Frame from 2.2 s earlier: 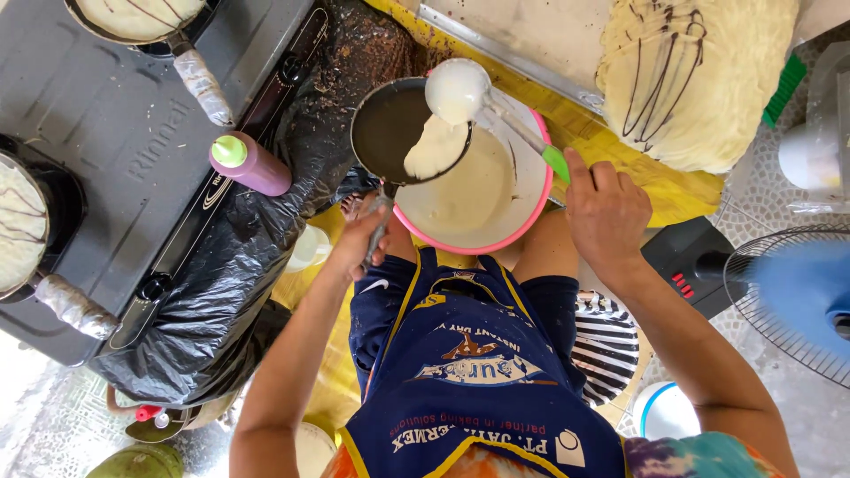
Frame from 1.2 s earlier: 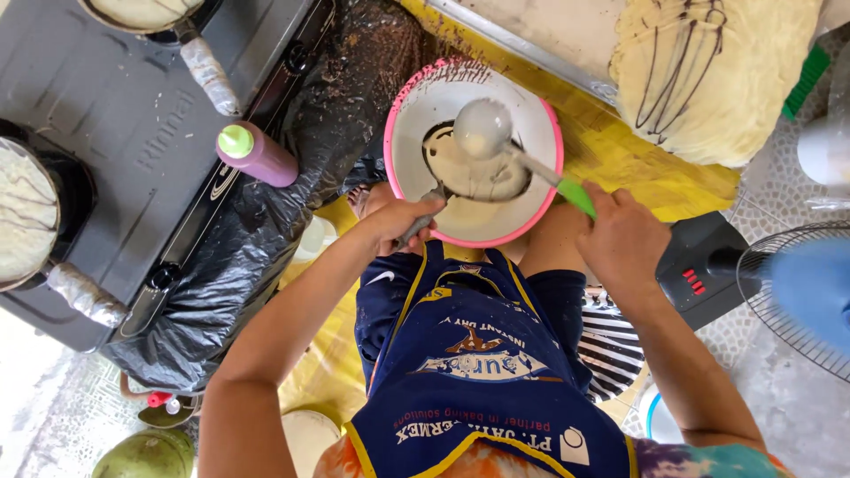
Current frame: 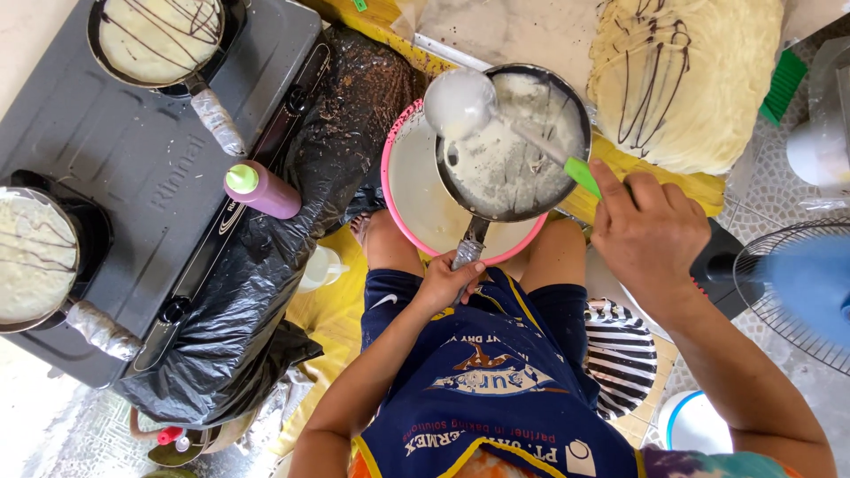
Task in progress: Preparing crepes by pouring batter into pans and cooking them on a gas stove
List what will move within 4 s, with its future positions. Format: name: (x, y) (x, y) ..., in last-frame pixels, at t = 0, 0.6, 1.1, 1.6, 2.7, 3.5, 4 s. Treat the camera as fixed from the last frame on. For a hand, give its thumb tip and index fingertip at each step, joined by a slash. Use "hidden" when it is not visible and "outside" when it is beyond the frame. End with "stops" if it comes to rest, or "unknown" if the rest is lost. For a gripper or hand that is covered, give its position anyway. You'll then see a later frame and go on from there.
small black frying pan with wrapped handle: (513, 142) (509, 142) (442, 158) (405, 139) (270, 312) (296, 309) (289, 317)
metal ladle with green handle: (521, 133) (565, 121) (567, 174) (518, 229) (512, 225) stops
left hand: (483, 263)/(473, 274) (464, 253)/(450, 262) (420, 252)/(407, 268) (405, 262)/(396, 272) (355, 388)/(346, 401) (371, 395)/(364, 404) (368, 396)/(360, 406)
right hand: (624, 190)/(592, 166) (662, 195)/(640, 165) (607, 221)/(611, 198) (551, 244)/(546, 227) (306, 292)/(288, 282) (264, 110)/(262, 114) (142, 312)/(161, 309)

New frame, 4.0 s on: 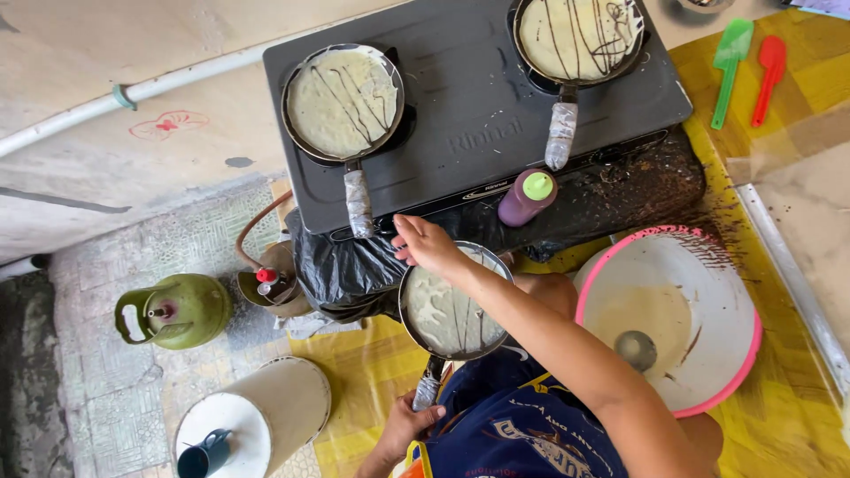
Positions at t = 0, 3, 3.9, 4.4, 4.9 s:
small black frying pan with wrapped handle: (456, 301) (375, 106) stops
small black frying pan with wrapped handle: (343, 102) outside hidden hidden (555, 128)
crepe with chocolate stripes: (343, 101) (343, 101) (343, 101) outside outside
right hand: (397, 219)/(393, 219) outside outside outside outside

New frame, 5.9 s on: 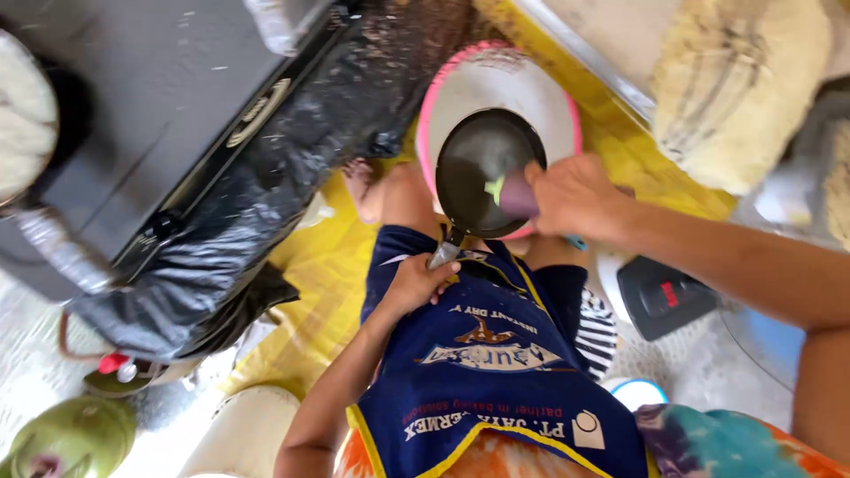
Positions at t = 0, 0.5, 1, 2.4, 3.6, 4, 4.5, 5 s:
small black frying pan with wrapped handle: (490, 173) (512, 169) (208, 144) (478, 141) (503, 110) (514, 69) (551, 163) (575, 145)
metal ladle with green handle: (574, 239) hidden hidden (555, 194) (588, 108) (589, 146) (572, 166) (634, 149)
purple squeeze bottle with green cap: (521, 194) (578, 217) (411, 104) (289, 117) stops
left hand: (456, 265)/(439, 281) (476, 261)/(463, 273) (321, 290)/(316, 296) (420, 238)/(392, 250) (444, 199)/(448, 222) (481, 201)/(477, 213) (492, 199)/(473, 220) (491, 237)/(481, 248)
right hand: (531, 220)/(541, 174) (577, 233)/(590, 189) (392, 138)/(406, 101) (599, 224)/(597, 215) (648, 187)/(652, 153) (672, 224)/(661, 192) (623, 225)/(627, 198) (674, 236)/(689, 202)

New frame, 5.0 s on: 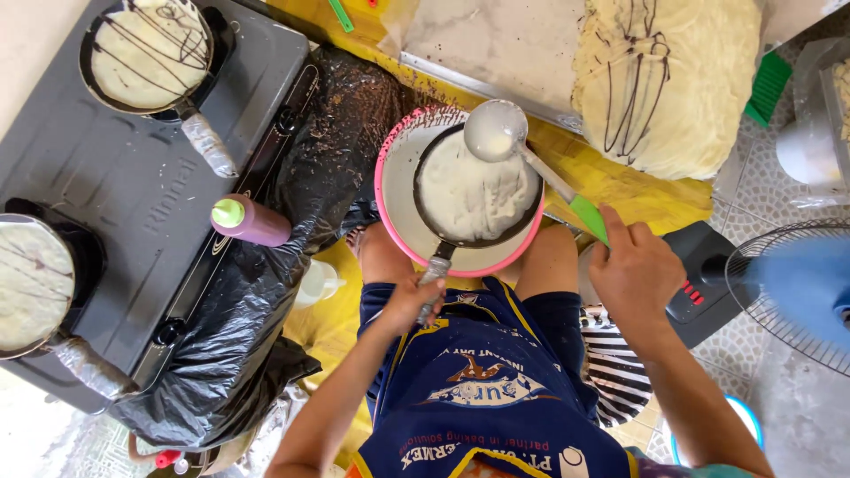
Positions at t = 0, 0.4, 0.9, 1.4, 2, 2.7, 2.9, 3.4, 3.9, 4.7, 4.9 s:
small black frying pan with wrapped handle: (478, 186) (498, 181) (464, 183) (447, 192) (409, 163) (159, 57) (148, 54) (138, 60) stops
small black frying pan with wrapped handle: (147, 54) (147, 54) (147, 54) (147, 54) (87, 37) (427, 28) (524, 26) (558, 8) outside (355, 70) (378, 102)
metal ladle with green handle: (545, 173) (524, 166) (512, 237) stops
crepe with chocolate stripes: (149, 54) (149, 54) (149, 54) (149, 54) (127, 49) (446, 44) (518, 55) (526, 51) stops
left hand: (445, 280)/(442, 291) (460, 283)/(457, 293) (395, 260)/(381, 268) (388, 267)/(383, 267) (405, 250)/(407, 269) (219, 107)/(242, 122) (186, 116)/(230, 120) (356, 184)/(392, 192) (473, 160)/(455, 137) (381, 219)/(377, 231) (397, 235)/(392, 249)
right hand: (604, 242)/(601, 209) (595, 229)/(591, 195) (546, 257)/(545, 244) (527, 238)/(537, 233) (190, 125)/(192, 144) (510, 139)/(523, 163) (557, 164)/(566, 187) (600, 117)/(612, 71) (539, 102)/(507, 129) (511, 88)/(513, 84) (492, 96)/(495, 89)

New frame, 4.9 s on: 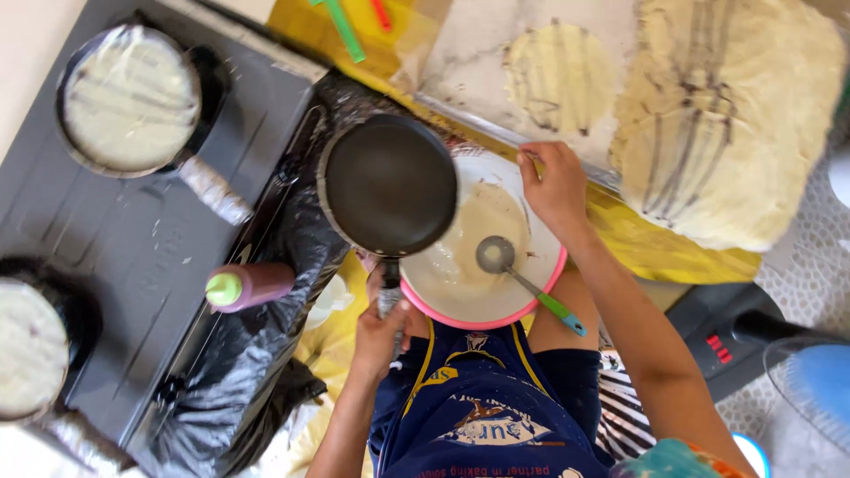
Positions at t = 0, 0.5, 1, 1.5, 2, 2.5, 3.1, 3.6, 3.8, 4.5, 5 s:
small black frying pan with wrapped handle: (389, 185) (406, 240) (406, 217) (444, 153) (489, 137) (362, 295) (347, 309) (426, 297) (429, 295) (246, 292) (89, 389)
purple squeeze bottle with green cap: (251, 285) (251, 285) (251, 285) (251, 285) (251, 285) (251, 285) (342, 299) (469, 283) (481, 314) (403, 265) (260, 253)
crepe with chocolate stripes: (560, 77) (560, 77) (566, 76) (589, 60) (491, 147) (380, 286) (367, 299) (442, 290) (444, 287) (273, 288) (127, 376)
left hand: (406, 300)/(401, 311) (424, 345)/(419, 354) (419, 319)/(408, 331) (445, 263)/(433, 275) (472, 245)/(467, 261) (386, 391)/(384, 401) (382, 394)/(370, 405) (426, 394)/(422, 394) (429, 391)/(425, 391) (324, 412)/(321, 414) (247, 468)/(252, 475)
right hand: (521, 156)/(525, 148) (302, 255)/(288, 237) (504, 78)/(528, 58) (600, 28)/(596, 28) (511, 191)/(507, 163) (341, 340)/(326, 300) (295, 329)/(306, 260) (461, 325)/(461, 274) (470, 339)/(483, 291) (383, 272)/(392, 212) (269, 262)/(290, 205)

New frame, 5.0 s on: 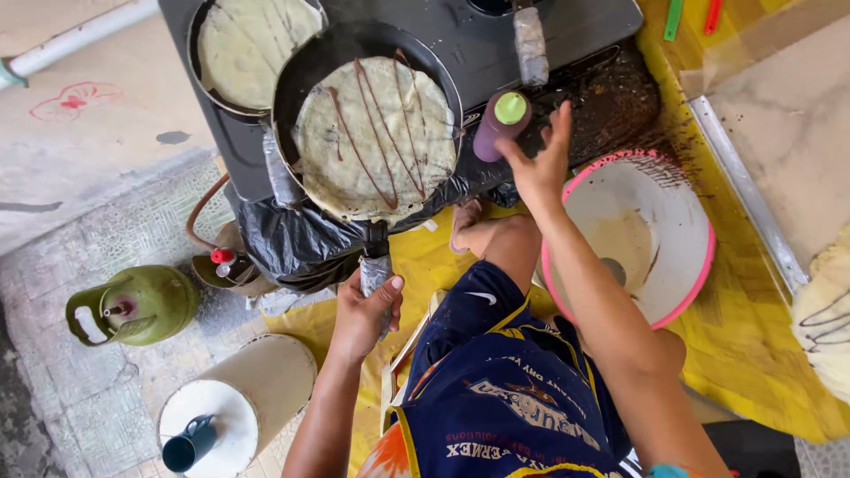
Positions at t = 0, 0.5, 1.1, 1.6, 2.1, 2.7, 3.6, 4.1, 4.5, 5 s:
small black frying pan with wrapped handle: (368, 122) (647, 227) (797, 101) (407, 60) (401, 65) (408, 47) stops
crepe with chocolate stripes: (375, 138) (639, 238) (796, 107) (414, 76) (405, 75) (408, 60) (405, 45) (411, 16) (408, 45) (408, 45)
left hand: (403, 278)/(396, 287) (555, 322)/(540, 322) (704, 212)/(681, 215) (438, 218)/(430, 228) (416, 162)/(421, 181) (361, 119)/(368, 120) (370, 88)/(366, 86) outside outside (400, 187)/(365, 195)
right hand: (509, 138)/(572, 105) (639, 323)/(649, 315) (719, 311)/(720, 308) (558, 267)/(558, 262) (472, 133)/(521, 97) (446, 160)/(455, 153) (418, 68)/(419, 63) outside outside (451, 239)/(452, 262)

